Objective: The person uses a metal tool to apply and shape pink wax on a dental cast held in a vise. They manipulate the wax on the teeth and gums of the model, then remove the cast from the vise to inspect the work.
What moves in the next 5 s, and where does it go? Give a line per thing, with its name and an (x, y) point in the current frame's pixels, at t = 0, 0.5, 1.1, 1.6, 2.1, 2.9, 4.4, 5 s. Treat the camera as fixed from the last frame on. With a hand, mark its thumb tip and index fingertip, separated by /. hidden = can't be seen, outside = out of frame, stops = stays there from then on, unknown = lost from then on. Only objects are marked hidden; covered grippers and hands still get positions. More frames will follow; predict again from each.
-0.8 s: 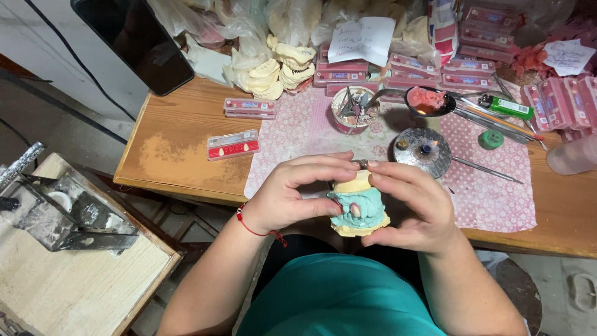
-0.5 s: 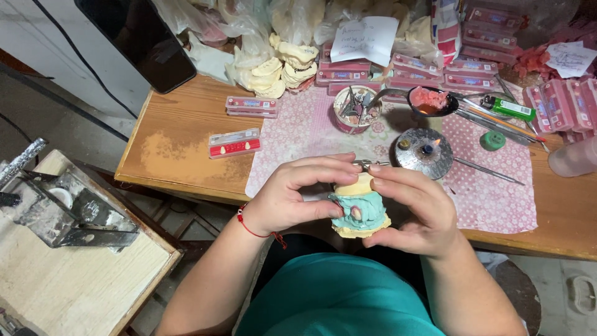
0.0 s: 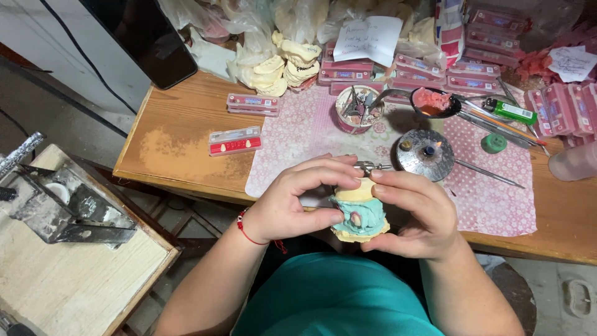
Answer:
teal and yellow dental cast on metal articulator: (359, 212) (362, 213) (364, 212) (365, 212) (362, 196) (348, 182) (364, 178) (362, 176)
small artificial tooth: (355, 219) (356, 222) (359, 220) (361, 220) (364, 198) (344, 160) hidden hidden
left hand: (347, 220)/(356, 185) (345, 219)/(358, 186) (348, 214)/(360, 183) (349, 213)/(361, 182) (347, 202)/(349, 167) (330, 169)/(336, 136) (353, 150)/(357, 147) (340, 139)/(342, 132)
right hand: (360, 245)/(376, 191) (360, 246)/(379, 194) (361, 246)/(380, 194) (363, 245)/(382, 190) (373, 226)/(393, 193) (362, 221)/(381, 197) (368, 217)/(385, 196) (368, 218)/(386, 193)

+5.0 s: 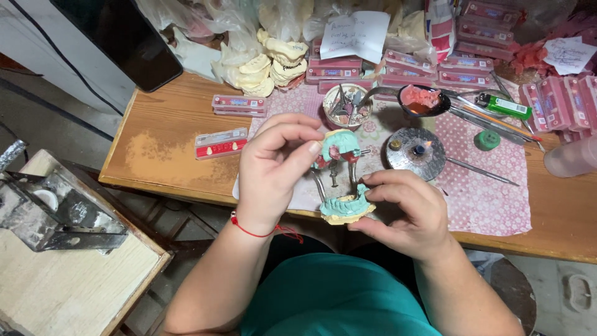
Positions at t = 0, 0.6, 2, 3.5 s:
small artificial tooth: hidden (330, 195) (407, 212) (324, 196)
left hand: (318, 142)/(320, 134) (326, 200)/(327, 187) (409, 220)/(408, 212) (324, 198)/(319, 193)
right hand: (351, 221)/(370, 196) (382, 229)/(352, 192) (417, 208)/(406, 232) (444, 97)/(450, 81)

